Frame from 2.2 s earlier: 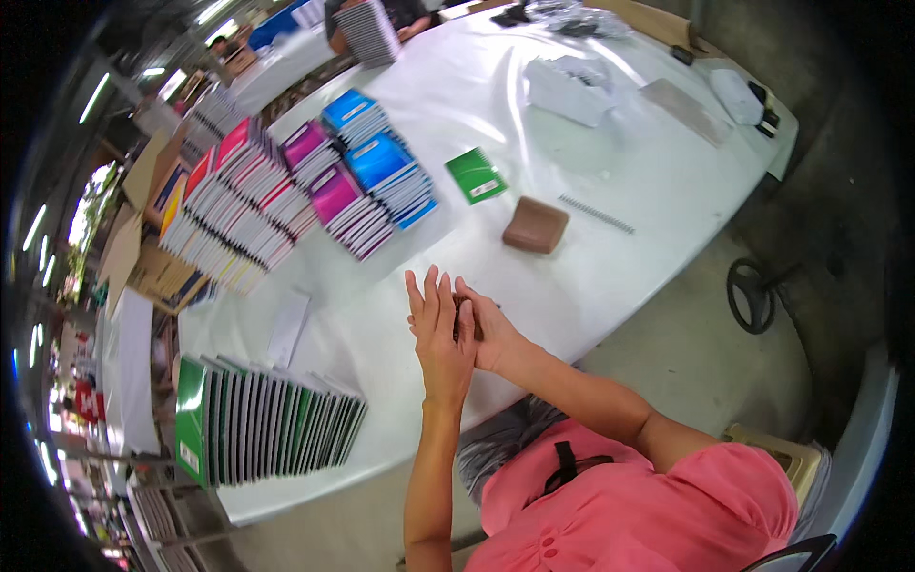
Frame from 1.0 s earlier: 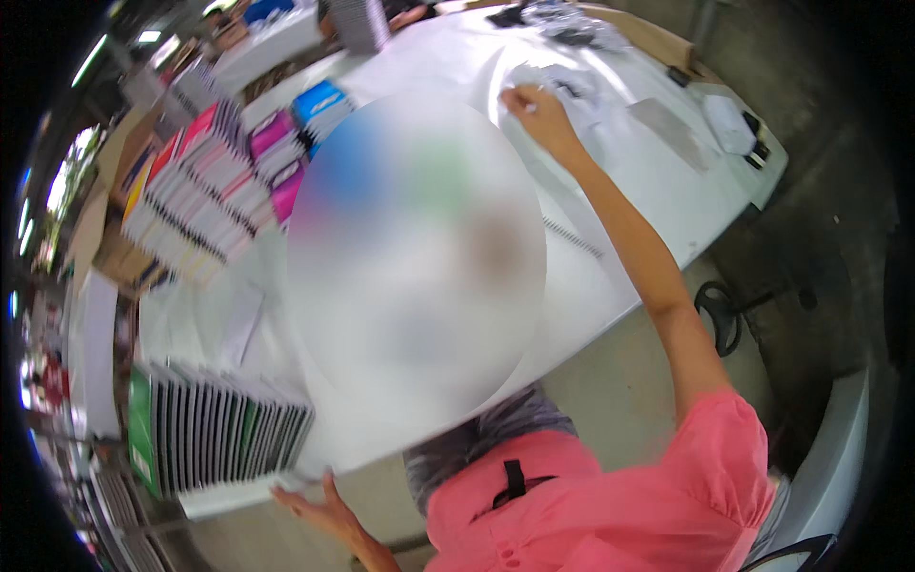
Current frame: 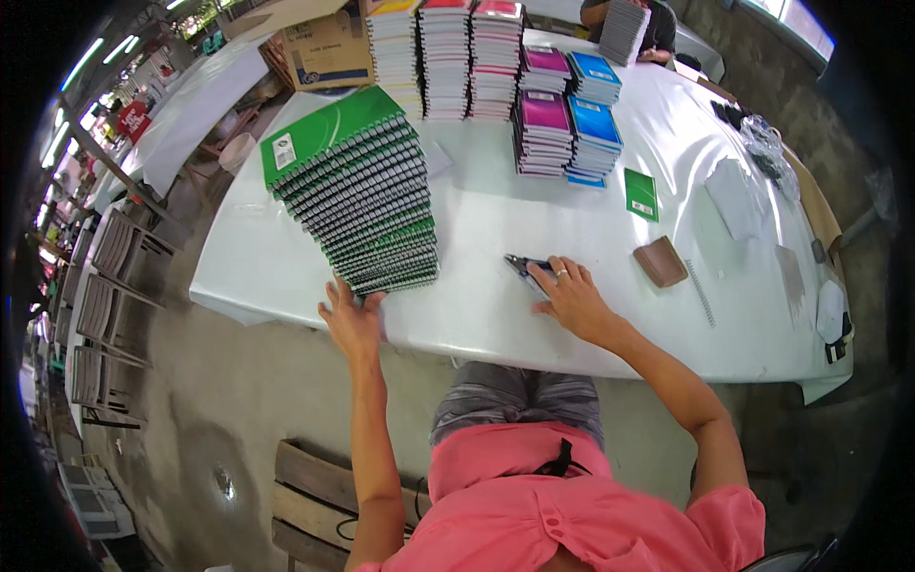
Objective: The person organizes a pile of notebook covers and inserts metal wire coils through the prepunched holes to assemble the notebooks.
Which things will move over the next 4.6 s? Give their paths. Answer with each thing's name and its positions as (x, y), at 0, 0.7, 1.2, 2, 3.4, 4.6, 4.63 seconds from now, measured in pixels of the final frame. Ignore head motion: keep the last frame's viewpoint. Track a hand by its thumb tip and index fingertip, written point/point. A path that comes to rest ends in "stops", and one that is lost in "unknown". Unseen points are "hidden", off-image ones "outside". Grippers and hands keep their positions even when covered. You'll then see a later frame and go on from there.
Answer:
blue-handled cutting pliers: (532, 270) (438, 5) (401, 32) (410, 19) (405, 50) (416, 71) (412, 66)
left hand: (380, 291)/(334, 273) (366, 120)/(368, 85) (386, 137)/(383, 112) (387, 137)/(384, 112) (389, 164)/(388, 107) (376, 187)/(382, 98) (376, 187)/(384, 99)
right hand: (535, 308)/(537, 267) (476, 78)/(436, 61) (456, 90)/(425, 90) (453, 88)/(432, 88) (467, 99)/(425, 108) (479, 124)/(446, 118) (476, 124)/(439, 120)

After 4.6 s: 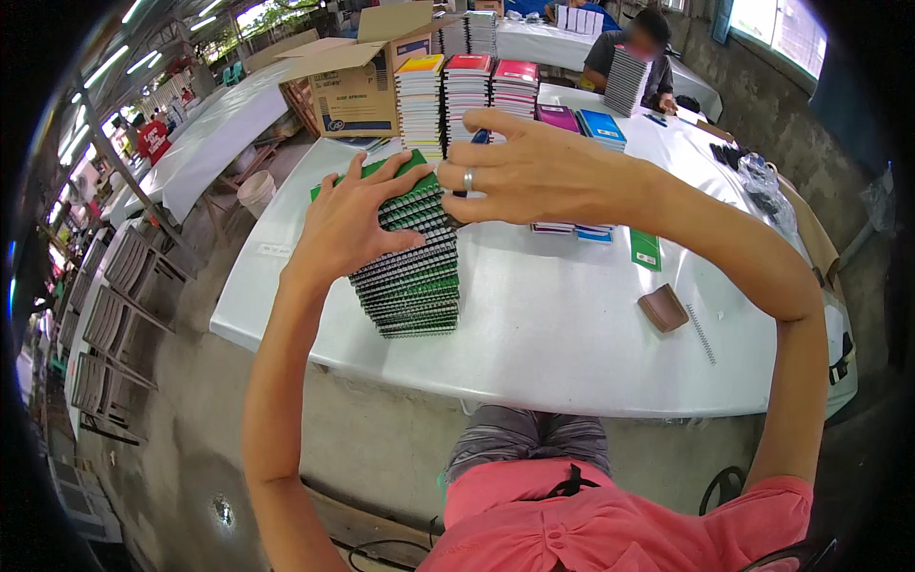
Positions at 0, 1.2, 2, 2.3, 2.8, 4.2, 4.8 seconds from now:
blue-handled cutting pliers: (469, 169) (468, 207) (465, 242) (467, 202) (464, 235) (467, 215) (465, 227)
right hand: (500, 196)/(470, 193) (496, 223)/(473, 218) (500, 250)/(512, 246) (494, 226)/(465, 225) (508, 242)/(487, 227) (485, 241)/(469, 236) (481, 248)/(469, 253)

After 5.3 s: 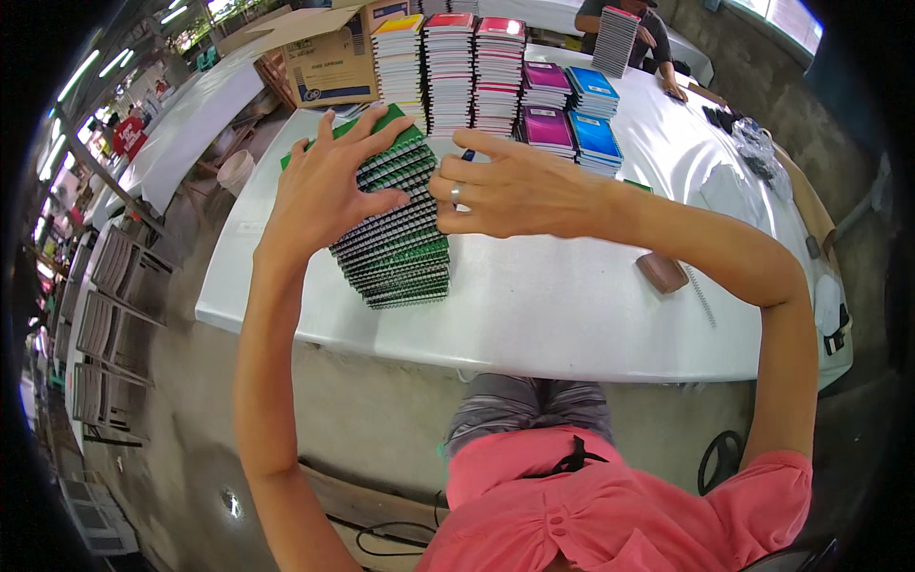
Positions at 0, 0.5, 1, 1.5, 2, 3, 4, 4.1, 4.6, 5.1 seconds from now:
blue-handled cutting pliers: (459, 177) (449, 232) (449, 201) (451, 212) (441, 200) (412, 207) (449, 212) (452, 234) (456, 221) (448, 243)
right hand: (493, 211)/(472, 212) (482, 235)/(474, 230) (471, 221)/(457, 229) (470, 240)/(462, 242) (466, 223)/(453, 229) (440, 230)/(442, 229) (465, 239)/(456, 238) (469, 249)/(470, 244) (481, 239)/(456, 237) (486, 256)/(478, 244)

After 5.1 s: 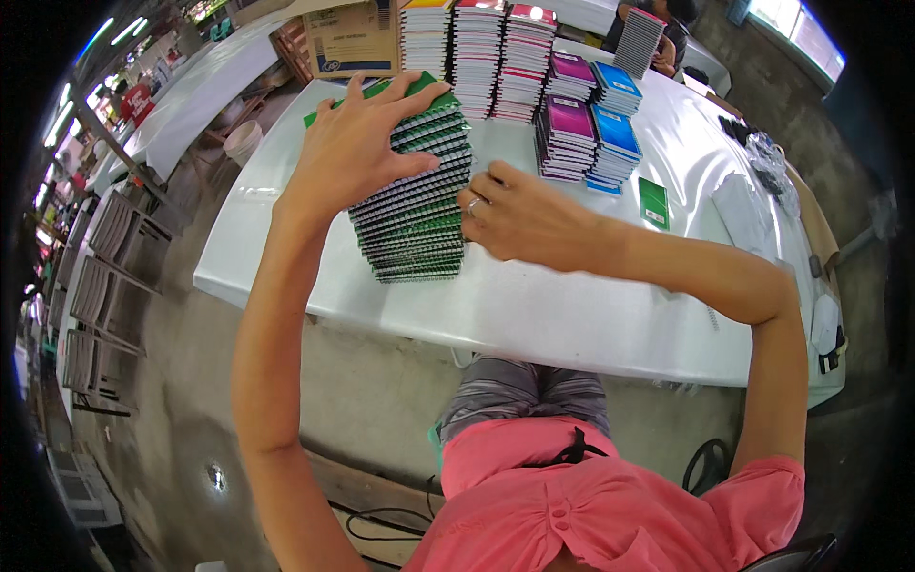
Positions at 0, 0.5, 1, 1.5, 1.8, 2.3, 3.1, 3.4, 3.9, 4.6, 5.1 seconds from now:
blue-handled cutting pliers: (473, 217) (486, 214) (474, 238) (486, 215) (481, 227) (482, 234) (482, 241) (487, 226) (479, 247) (488, 236) (483, 256)
right hand: (511, 234)/(503, 221) (498, 233)/(481, 230) (502, 245)/(498, 231) (497, 240)/(485, 233) (513, 239)/(506, 228) (498, 248)/(493, 240) (496, 256)/(495, 246) (508, 254)/(492, 243) (495, 260)/(485, 252) (501, 250)/(482, 250) (500, 267)/(478, 244)

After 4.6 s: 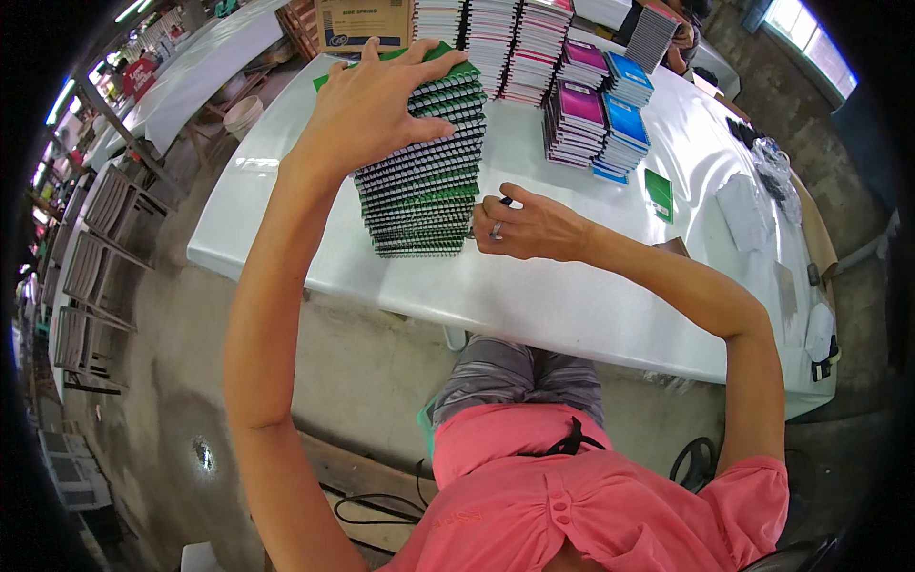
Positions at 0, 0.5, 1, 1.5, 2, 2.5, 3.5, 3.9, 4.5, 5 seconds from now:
blue-handled cutting pliers: (493, 214) (488, 234) (490, 209) (492, 212) (483, 234) (488, 221) (484, 216) (485, 215) (484, 234) (488, 223)
right hand: (506, 229)/(487, 228) (504, 247)/(483, 221) (500, 222)/(482, 221) (502, 227)/(485, 225) (510, 253)/(505, 224) (496, 235)/(477, 231) (494, 239)/(476, 236) (497, 231)/(476, 230) (481, 255)/(484, 247) (505, 235)/(482, 231)

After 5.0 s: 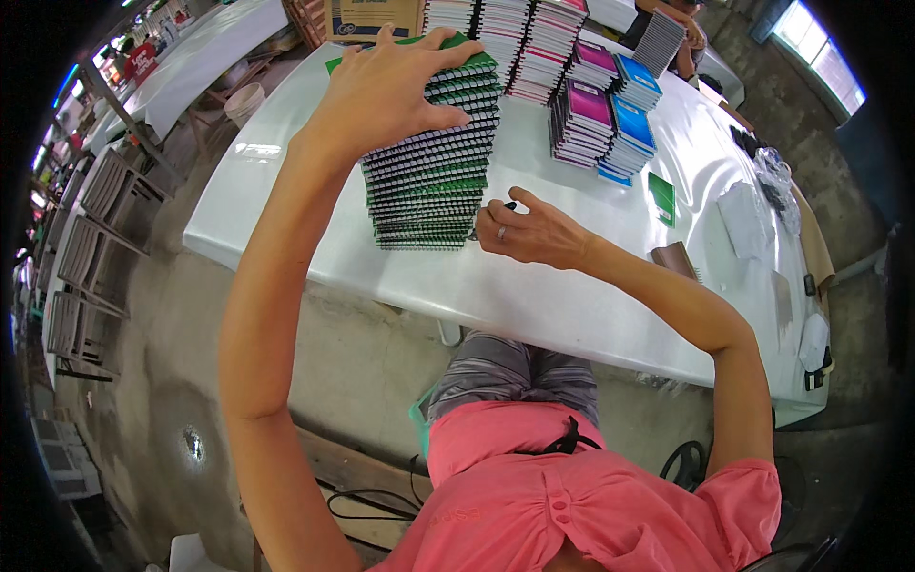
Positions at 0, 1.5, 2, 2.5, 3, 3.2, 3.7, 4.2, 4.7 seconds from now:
blue-handled cutting pliers: (495, 219) (496, 220) (472, 243) (493, 224) (481, 249) (490, 264) (631, 285) (618, 281) (618, 281)
stack of green spiral notebooks: hidden (422, 147) (419, 148) (424, 146) (417, 151) (420, 148) (403, 149) (407, 153) (383, 151)
right hand: (511, 231)/(488, 226) (508, 239)/(493, 230) (509, 264)/(504, 251) (498, 239)/(485, 237) (472, 276)/(475, 262) (500, 271)/(494, 250) (567, 287)/(587, 247) (507, 223)/(505, 206) (489, 127)/(447, 155)

